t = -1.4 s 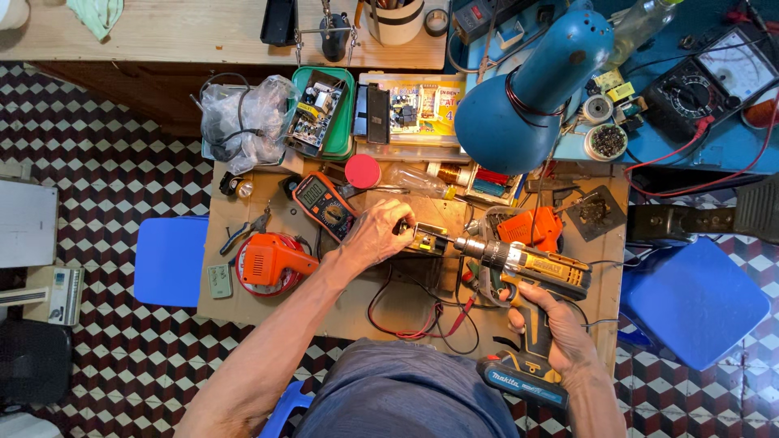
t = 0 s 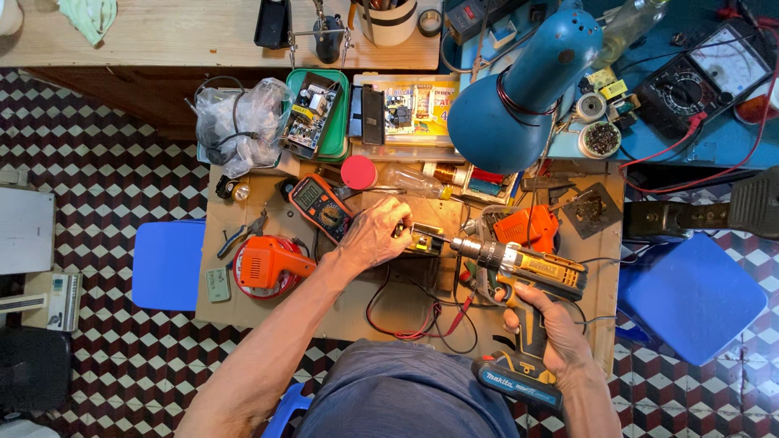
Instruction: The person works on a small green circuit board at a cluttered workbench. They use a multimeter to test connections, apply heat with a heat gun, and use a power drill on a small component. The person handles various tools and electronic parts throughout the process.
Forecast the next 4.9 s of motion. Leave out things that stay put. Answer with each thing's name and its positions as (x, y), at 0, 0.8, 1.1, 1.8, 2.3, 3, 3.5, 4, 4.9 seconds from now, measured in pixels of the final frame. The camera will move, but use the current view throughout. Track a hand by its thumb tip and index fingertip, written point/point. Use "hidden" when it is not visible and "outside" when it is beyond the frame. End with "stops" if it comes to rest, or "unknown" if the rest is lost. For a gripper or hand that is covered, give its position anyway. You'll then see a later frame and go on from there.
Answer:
yellow and black cordless drill: (533, 280) (596, 371) (604, 419) (559, 351) stops
small circuit board with yellow transformer: (421, 241) (416, 232) (415, 232) (416, 228) (398, 220) (404, 222) stops
left hand: (406, 231)/(403, 222) (403, 227)/(399, 222) (402, 227)/(398, 223) (401, 228)/(400, 225) (401, 229)/(401, 227) (393, 224)/(390, 219) stops
right hand: (522, 287)/(509, 275) (592, 378)/(572, 361) (597, 408)/(579, 390) (513, 328)/(513, 331) (413, 225)/(419, 215) stops

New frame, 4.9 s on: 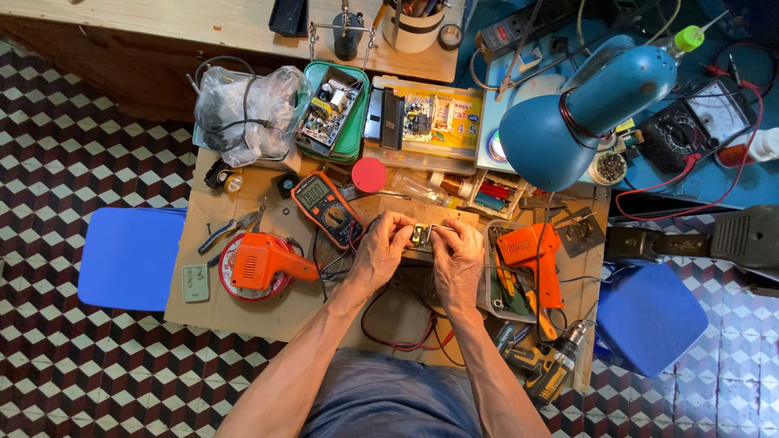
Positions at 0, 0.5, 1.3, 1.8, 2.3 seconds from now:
small circuit board with yellow transformer: (420, 236) (423, 238) (420, 238) (421, 238) (443, 238)
left hand: (409, 229)/(408, 225) (412, 230)/(411, 225) (411, 231)/(409, 227) (411, 230)/(409, 225) (461, 230)/(457, 225)
right hand: (431, 236)/(437, 228) (434, 237)/(439, 230) (435, 237)/(440, 233) (445, 232)/(451, 231) (496, 230)/(504, 227)

